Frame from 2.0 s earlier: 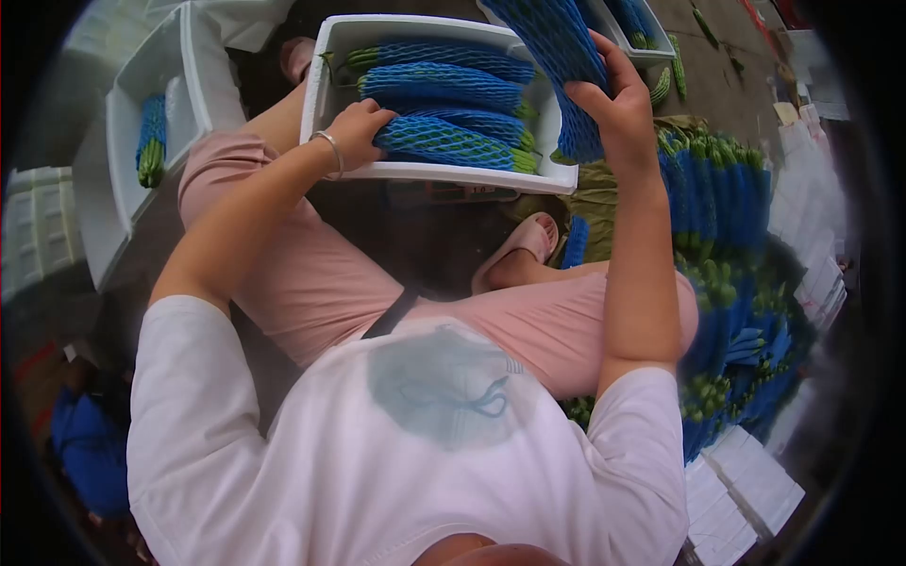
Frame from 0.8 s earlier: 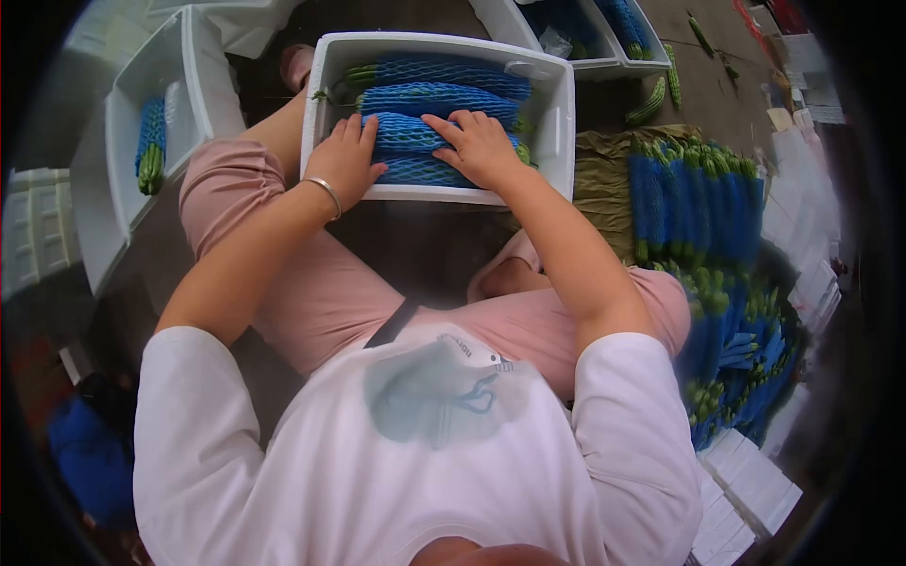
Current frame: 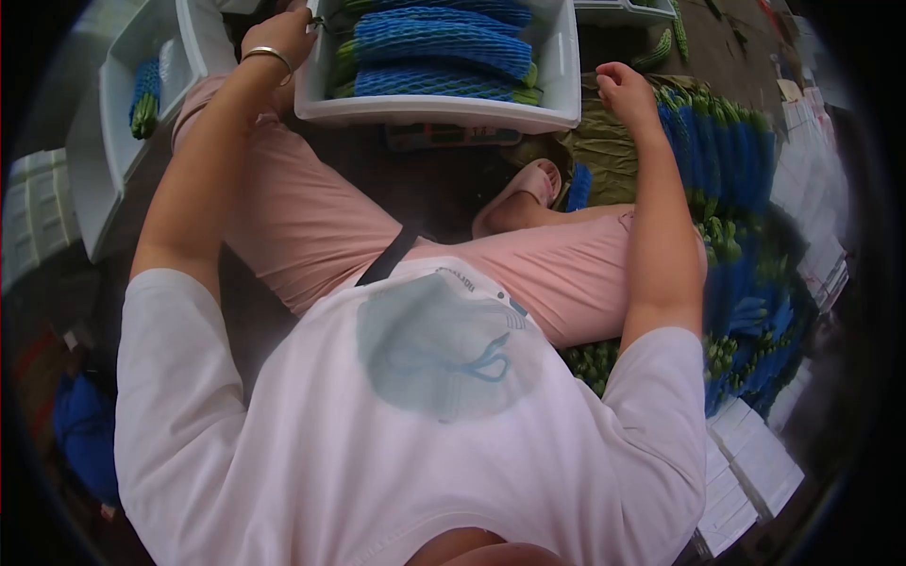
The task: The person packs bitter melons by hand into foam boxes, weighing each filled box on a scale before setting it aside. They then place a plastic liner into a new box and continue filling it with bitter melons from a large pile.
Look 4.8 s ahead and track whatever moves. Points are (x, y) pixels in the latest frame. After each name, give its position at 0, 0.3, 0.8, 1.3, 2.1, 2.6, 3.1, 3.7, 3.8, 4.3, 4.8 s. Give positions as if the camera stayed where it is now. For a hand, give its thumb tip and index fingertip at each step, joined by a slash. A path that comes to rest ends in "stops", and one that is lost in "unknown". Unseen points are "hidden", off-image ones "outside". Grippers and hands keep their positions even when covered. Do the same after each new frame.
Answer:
bitter melon in blue net: (442, 45) (439, 41) (435, 67) (433, 57) (628, 7) (618, 9) outside outside outside (438, 9) (424, 39)
bitter melon in blue net: hidden hidden hidden hidden (440, 71) (438, 72) (441, 71) (448, 79) (449, 78) (461, 91) (445, 93)
bitter melon in blue net: (439, 17) (439, 17) (439, 17) (439, 17) (439, 17) (439, 17) (439, 17) (432, 26) (430, 26) (424, 37) hidden
left hand: (310, 26)/(305, 19) (359, 25)/(357, 26) (363, 50)/(369, 41) (379, 42)/(375, 34) (369, 56)/(355, 59) (370, 70)/(376, 45) (357, 65)/(380, 30) (379, 64)/(373, 47) (387, 33)/(366, 32) (401, 55)/(378, 37) (386, 70)/(373, 62)
right hand: (596, 81)/(596, 72) (529, 76)/(532, 49) (494, 75)/(493, 40) (493, 53)/(486, 19) outside outside outside outside outside (462, 14)/outside (421, 44)/(404, 3)

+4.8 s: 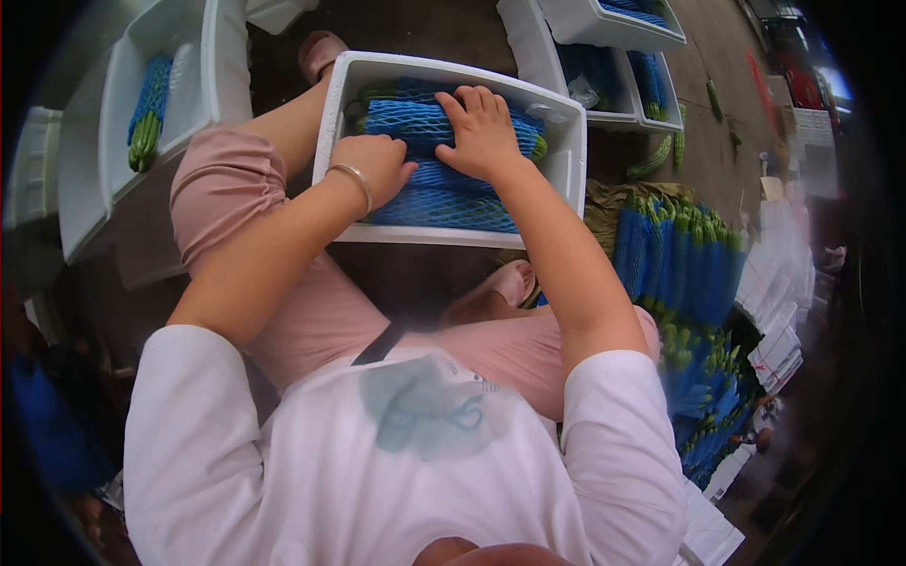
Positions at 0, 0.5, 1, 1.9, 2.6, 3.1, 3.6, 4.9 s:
white foam box: (450, 150) (450, 150) (457, 166) (479, 155) (634, 83) (636, 73) (652, 94) (652, 94)
white foam box: (170, 92) (170, 92) (170, 92) (170, 92) (170, 92) (172, 78) (165, 73) (500, 111)
bitter melon in blue net: (442, 125) (447, 127) (460, 115) (460, 115) hidden hidden hidden hidden
left hand: (406, 177)/(393, 159) (407, 137)/(412, 96) (400, 111)/(410, 62) (348, 143)/(348, 121) (623, 79)/(591, 67) (147, 113)/(125, 110) (123, 121)/(121, 114) (373, 98)/(370, 99)
right hand: (444, 148)/(439, 99) (476, 160)/(490, 120) (529, 150)/(559, 106) (612, 199)/(614, 191) (640, 107)/(646, 92) (564, 86)/(560, 60) (202, 110)/(228, 69) (674, 155)/(662, 112)

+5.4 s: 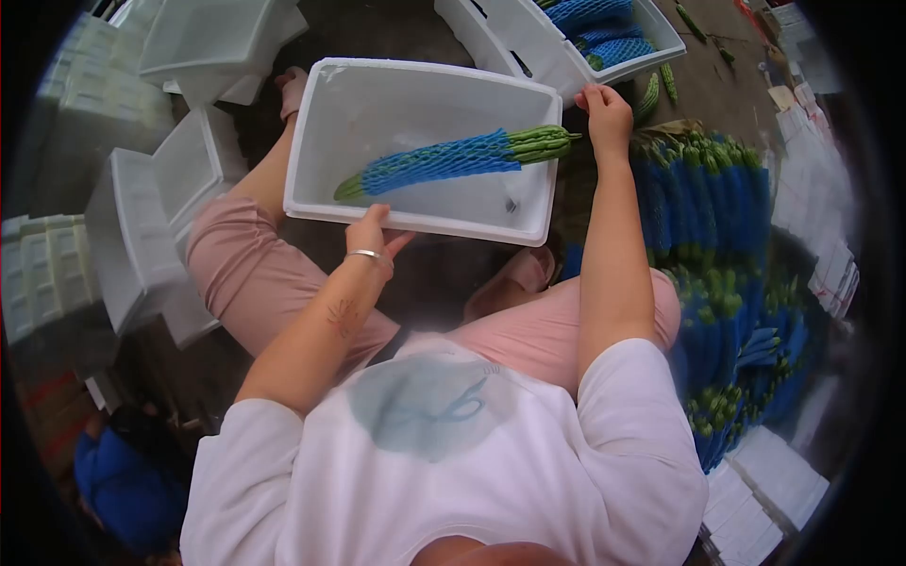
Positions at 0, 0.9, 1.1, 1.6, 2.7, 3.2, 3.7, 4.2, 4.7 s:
bitter melon in blue net: (453, 160) (453, 160) (387, 178) (506, 157) (403, 133) (400, 127) (402, 130) (418, 135) (418, 135)
clear plastic liner: hidden hidden hidden (450, 191) (389, 179) (388, 174) (380, 167) (401, 171) (394, 180)
left hand: (385, 201)/(386, 205) (311, 188)/(286, 148) (307, 196)/(285, 153) (397, 165)/(413, 149) (345, 193)/(367, 155) (358, 186)/(384, 145) (325, 138)/(334, 121) (346, 151)/(378, 132) (344, 167)/(378, 139)
right hand: (585, 88)/(584, 87) (605, 116)/(609, 119) (483, 179)/(470, 148) (618, 260)/(622, 207) (438, 164)/(454, 149) (442, 161)/(463, 143) (466, 182)/(461, 156) (672, 210)/(672, 197) (650, 240)/(673, 238)

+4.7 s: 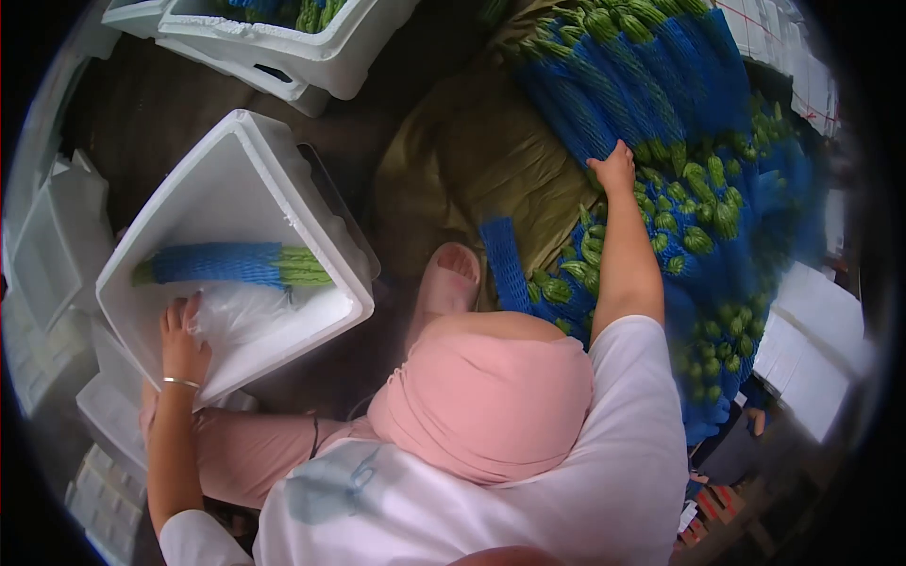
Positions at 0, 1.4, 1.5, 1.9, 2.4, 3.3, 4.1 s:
clear plastic liner: (241, 314) (216, 320) stops
bitter melon in blue net: hidden (534, 139) (534, 139) (545, 117) (236, 301) (240, 301) (243, 298)
bitter melon in blue net: (573, 116) (522, 129) (510, 129) (530, 195) (512, 154) (202, 265) (245, 242)
left hand: (195, 343)/(197, 296) (532, 189)/(528, 172) (520, 176)/(499, 167) (583, 182)/(540, 113) (214, 354)/(201, 304) (229, 328)/(217, 287) (233, 269)/(218, 223)
right hand: (590, 160)/(620, 141) (531, 175)/(564, 146) (531, 178)/(552, 156) (546, 208)/(539, 175) (516, 209)/(533, 184) (279, 277)/(258, 238) (577, 103)/(568, 85)

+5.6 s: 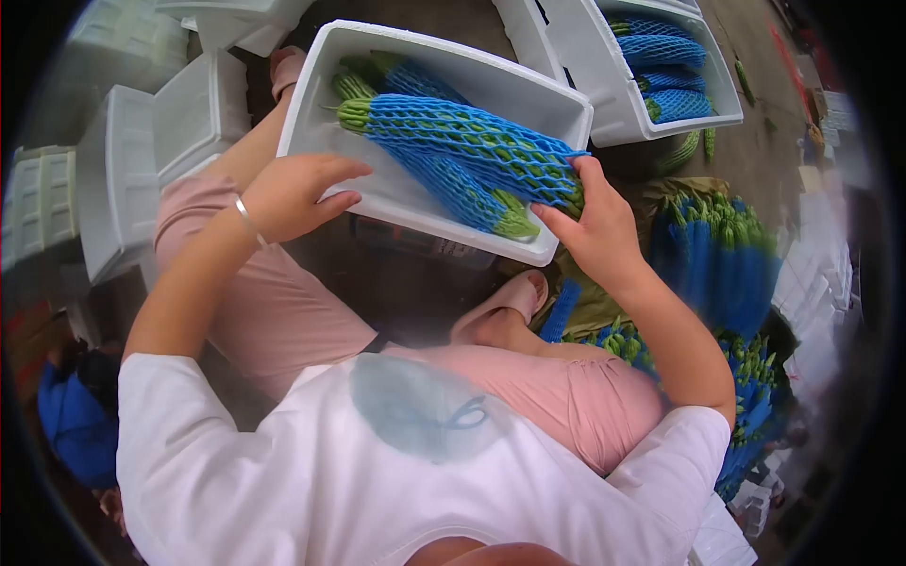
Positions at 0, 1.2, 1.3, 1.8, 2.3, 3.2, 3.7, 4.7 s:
bitter melon in blue net: (467, 141) (585, 163) (632, 215) (591, 252) stops
bitter melon in blue net: hidden hidden hidden hidden (673, 412) (424, 191) (418, 180) (384, 140)
left hand: (351, 205)/(363, 182) (446, 130)/(469, 68) (451, 158)/(485, 120) (526, 231)/(562, 226) (525, 225)/(555, 214) (357, 164)/(373, 139) (432, 211)/(440, 172) (213, 47)/(224, 37)
right hand: (542, 212)/(566, 169) (676, 311)/(679, 266) (673, 346)/(685, 312) (617, 345)/(626, 340) (655, 431)/(674, 424) (451, 203)/(437, 179) (482, 197)/(509, 207) (389, 196)/(401, 147)

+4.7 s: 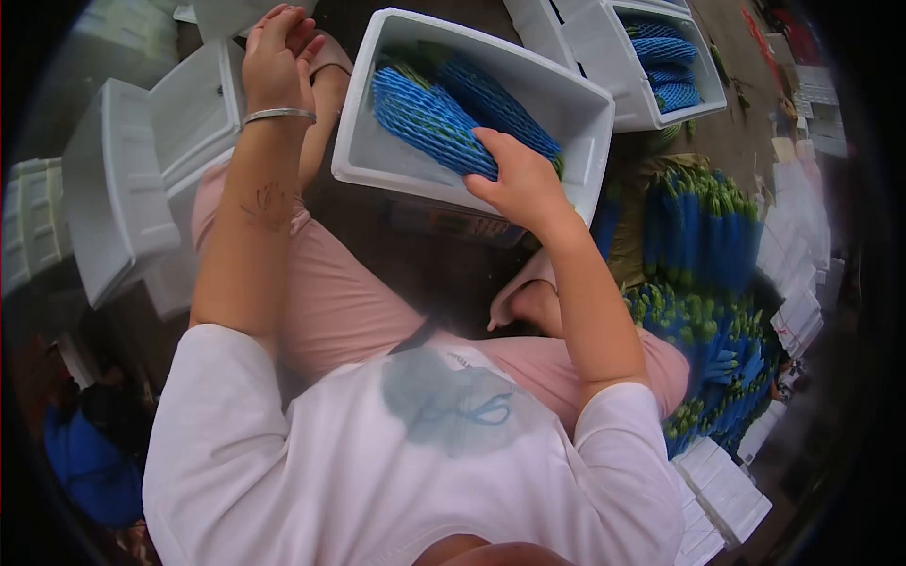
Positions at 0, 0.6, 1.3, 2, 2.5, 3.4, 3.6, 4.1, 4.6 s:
bitter melon in blue net: (439, 127) (449, 156) (432, 151) (398, 131) stops
pair of bitter melons in blue nets: hidden hidden hidden (634, 374) (630, 362) (745, 241) (522, 120) (476, 120) (476, 120)
left hand: (278, 16)/(283, 10) (483, 175)/(487, 148) (472, 185)/(480, 164) (495, 145)/(531, 130) (666, 380)/(681, 381) (666, 325)/(715, 252) (557, 181)/(541, 126) (462, 137)/(470, 138) (330, 146)/(345, 124)
right hand: (472, 178)/(478, 134) (535, 195)/(530, 158) (540, 197)/(540, 171) (595, 382)/(623, 369) (596, 356)/(633, 344) (682, 316)/(761, 257) (542, 143)/(564, 25) (571, 117)/(574, 79) (591, 349)/(609, 344)

